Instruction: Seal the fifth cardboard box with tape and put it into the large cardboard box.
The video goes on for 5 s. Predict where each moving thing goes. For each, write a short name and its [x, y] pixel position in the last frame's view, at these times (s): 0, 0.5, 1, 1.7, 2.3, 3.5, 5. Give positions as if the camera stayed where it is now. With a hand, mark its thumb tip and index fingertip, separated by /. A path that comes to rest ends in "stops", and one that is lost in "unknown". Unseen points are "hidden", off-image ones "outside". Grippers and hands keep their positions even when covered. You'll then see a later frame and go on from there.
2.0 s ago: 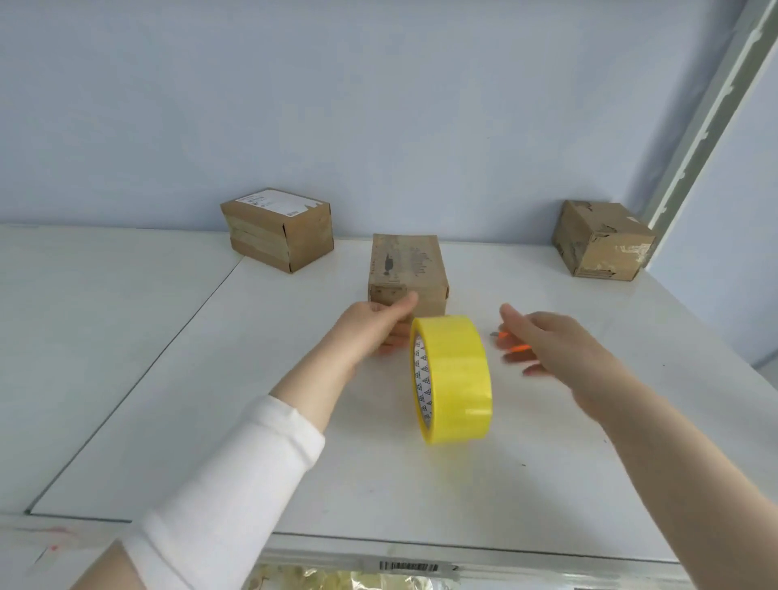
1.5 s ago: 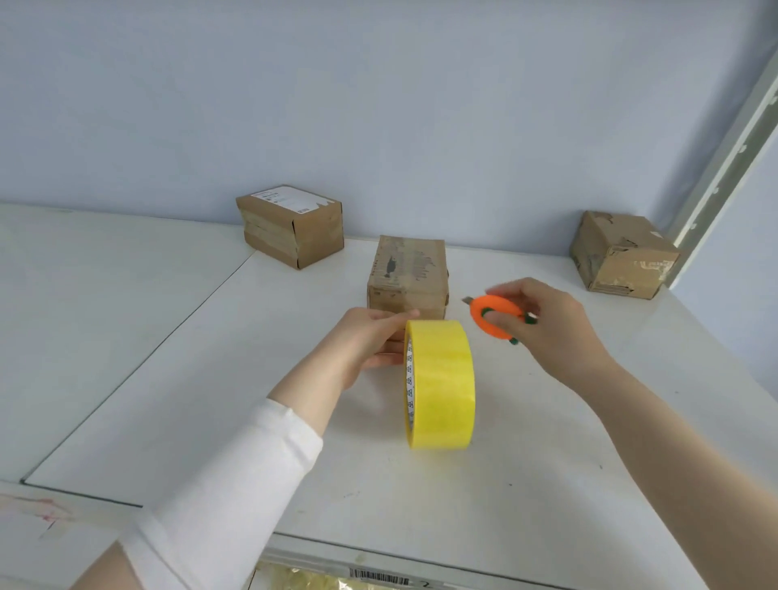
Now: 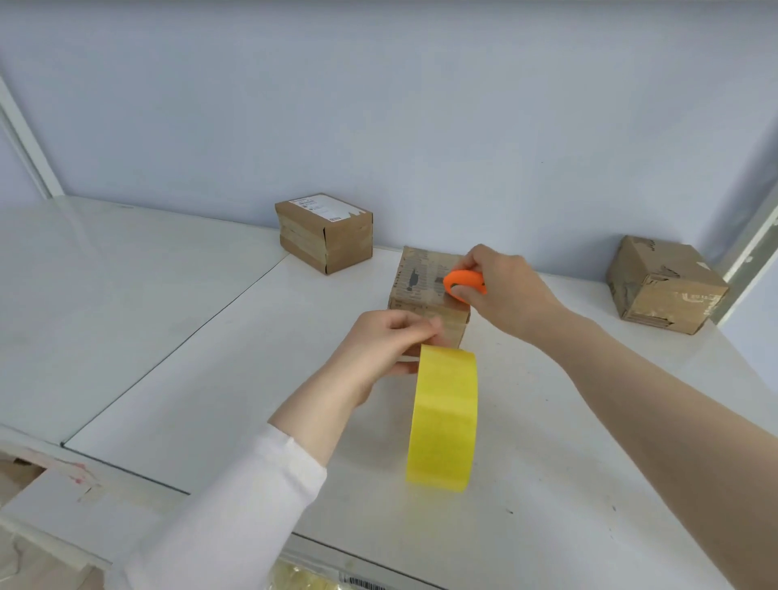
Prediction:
yellow tape roll: [442, 416] [343, 354] [257, 311] [273, 306] [297, 273] stops
orange carrot-shaped cutter: [464, 285] [381, 251] [312, 242] [314, 255] [335, 272] stops
small taped cardboard box: [429, 296] [429, 296] [429, 296] [429, 296] [424, 333] [432, 327] [437, 339]
left hand: [441, 321]/[443, 333] [343, 267]/[344, 276] [268, 244]/[266, 249] [295, 255]/[284, 215] [430, 286]/[434, 275] [421, 261]/[422, 282] [390, 293]/[381, 279]
right hand: [453, 283]/[457, 269] [356, 229]/[349, 232] [265, 243]/[271, 223] [288, 233]/[280, 240] [450, 290]/[460, 283] [456, 285]/[455, 293] [494, 339]/[518, 297]

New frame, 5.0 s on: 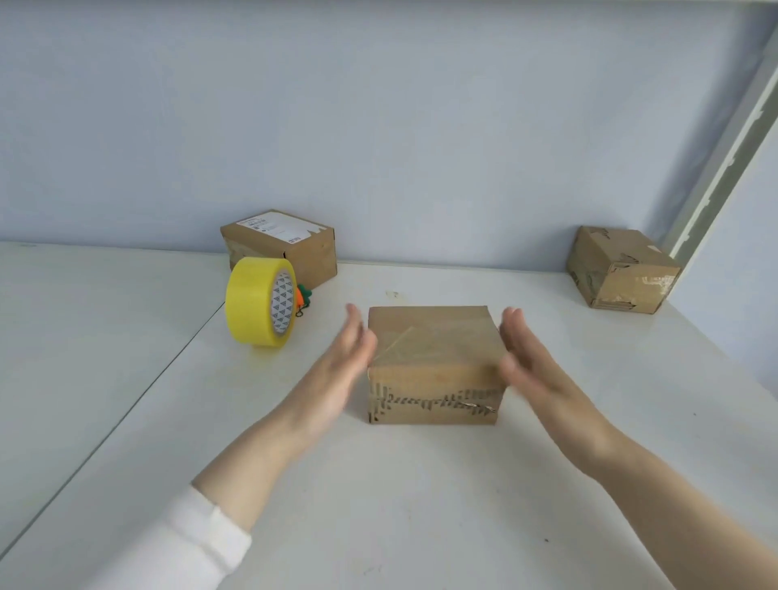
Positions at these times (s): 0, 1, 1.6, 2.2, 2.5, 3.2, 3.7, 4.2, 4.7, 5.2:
small taped cardboard box: [435, 364] [432, 375] [434, 378] [535, 550] hidden hidden outside outside outside outside
left hand: [380, 322]/[359, 302] [423, 287]/[429, 264] [424, 292]/[420, 266] [490, 450]/[490, 397] outside unknown
right hand: [499, 357]/[507, 305] [443, 293]/[438, 262] [418, 335]/[432, 281] outside/[659, 445] unknown

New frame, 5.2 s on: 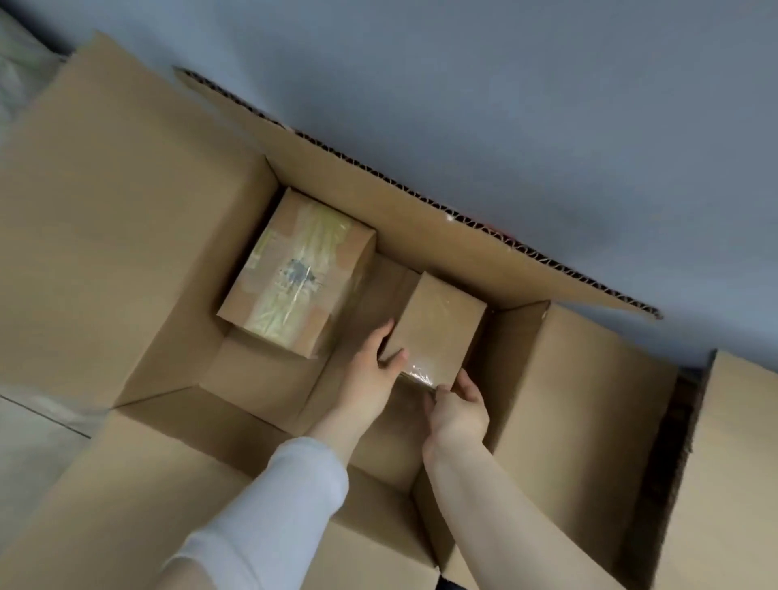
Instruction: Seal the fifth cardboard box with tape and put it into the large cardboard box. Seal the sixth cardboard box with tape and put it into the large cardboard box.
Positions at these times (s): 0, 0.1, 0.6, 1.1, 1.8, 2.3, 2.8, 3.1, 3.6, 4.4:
left hand: [405, 349]/[391, 314] [413, 348]/[399, 312] [393, 427]/[366, 405] unknown
right hand: [441, 390]/[457, 371] [448, 383]/[462, 367] [438, 434]/[430, 446] unknown

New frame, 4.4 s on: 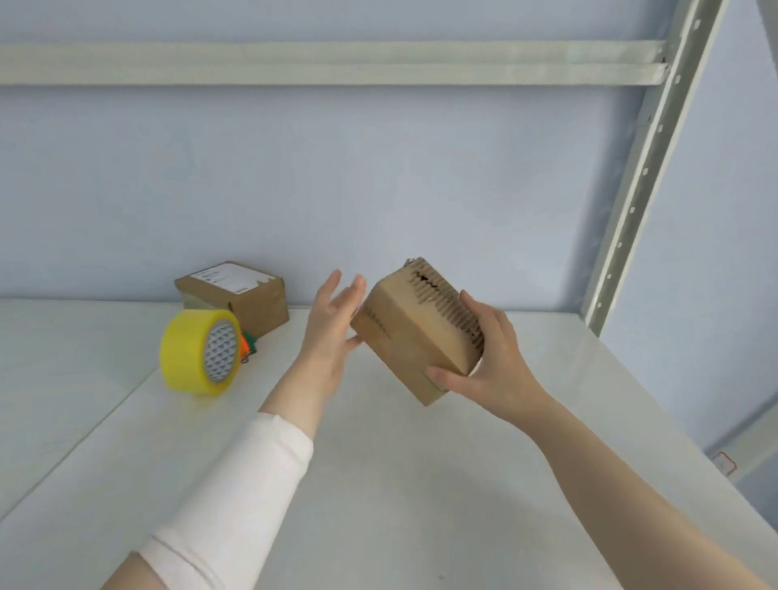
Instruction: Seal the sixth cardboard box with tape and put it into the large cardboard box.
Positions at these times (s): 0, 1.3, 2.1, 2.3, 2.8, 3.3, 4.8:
yellow tape roll: [201, 352] [201, 352] [201, 352] [216, 410] [241, 390] [295, 336] [385, 326]
orange carrot-shaped cutter: [247, 347] [247, 347] [221, 343] [211, 344] [237, 298] [419, 311] [378, 404]
small cardboard box with torn surface: [418, 330] [334, 404] stops
left hand: [363, 278]/[346, 270] [309, 344]/[308, 335] [149, 368]/[118, 374] [151, 370]/[143, 353] [191, 306]/[165, 324] [243, 238]/[211, 253] [344, 250]/[338, 264]
right hand: [426, 370]/[459, 290] [358, 371]/[354, 377] [164, 322]/[184, 327] [148, 334]/[153, 343] [189, 293]/[197, 284] [397, 297]/[414, 287] [333, 336]/[339, 329]

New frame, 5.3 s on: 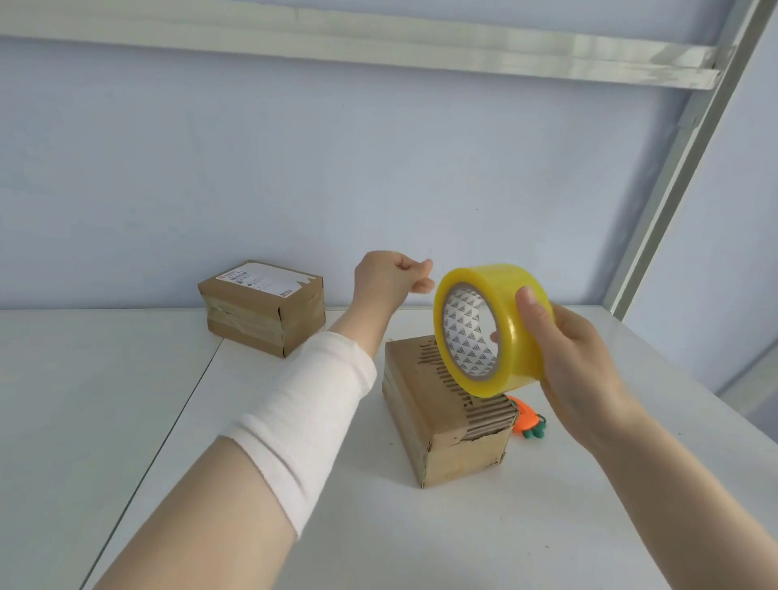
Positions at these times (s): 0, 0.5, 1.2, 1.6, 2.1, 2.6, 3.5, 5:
yellow tape roll: [492, 330] [479, 335] [478, 334] [499, 355] [478, 331] [495, 344] [553, 452] [551, 327]
small cardboard box with torn surface: [447, 414] [447, 414] [447, 414] [455, 424] [448, 410] [450, 412] [444, 417] [477, 416]
left hand: [429, 260]/[428, 279] [424, 335]/[415, 343] [428, 328]/[415, 341] [420, 329]/[424, 343] [427, 327]/[426, 338] [429, 327]/[426, 336] [475, 341]/[472, 317] [459, 350]/[477, 352]
right hand: [529, 297]/[483, 319] [476, 266]/[466, 312] [487, 285]/[457, 320] [507, 332]/[488, 370] [489, 325]/[464, 339] [506, 347]/[482, 364] [574, 431]/[545, 459] [579, 226]/[536, 289]

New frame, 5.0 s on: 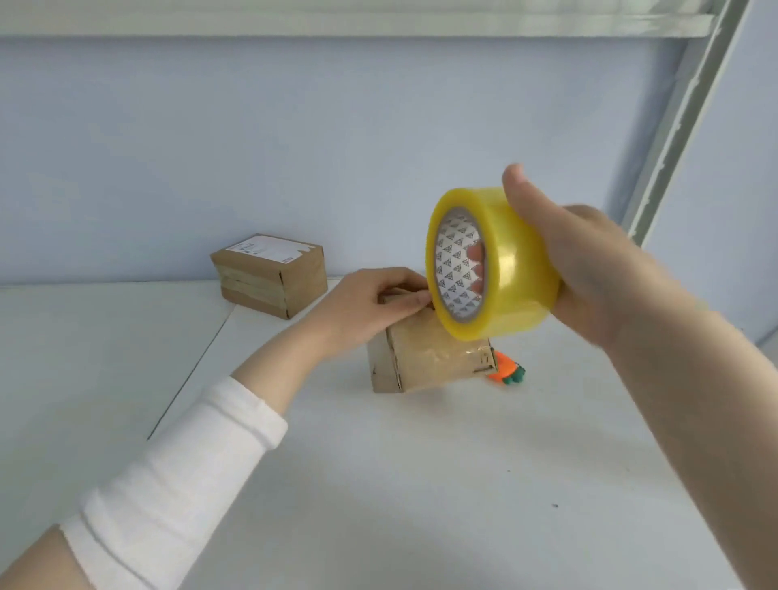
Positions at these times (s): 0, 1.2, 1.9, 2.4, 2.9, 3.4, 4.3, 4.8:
yellow tape roll: [492, 263] [474, 326] [428, 254] [435, 278] [470, 326] [475, 401] [439, 235] [465, 307]
small cardboard box with torn surface: [430, 344] [402, 332] [412, 342] [414, 352] [408, 352] [411, 350] [408, 325] [398, 326]
left hand: [426, 295]/[440, 295] [397, 260]/[407, 268] [385, 275]/[383, 290] [385, 291]/[386, 296] [385, 291]/[385, 295] [415, 326]/[411, 290] [389, 262]/[398, 263] [390, 261]/[397, 261]
right hand: [500, 165]/[480, 230] [489, 329]/[461, 336] [425, 206]/[415, 238] [431, 258]/[418, 272] [494, 291]/[463, 331] [492, 386]/[461, 389] [431, 200]/[419, 226] [475, 278]/[447, 318]

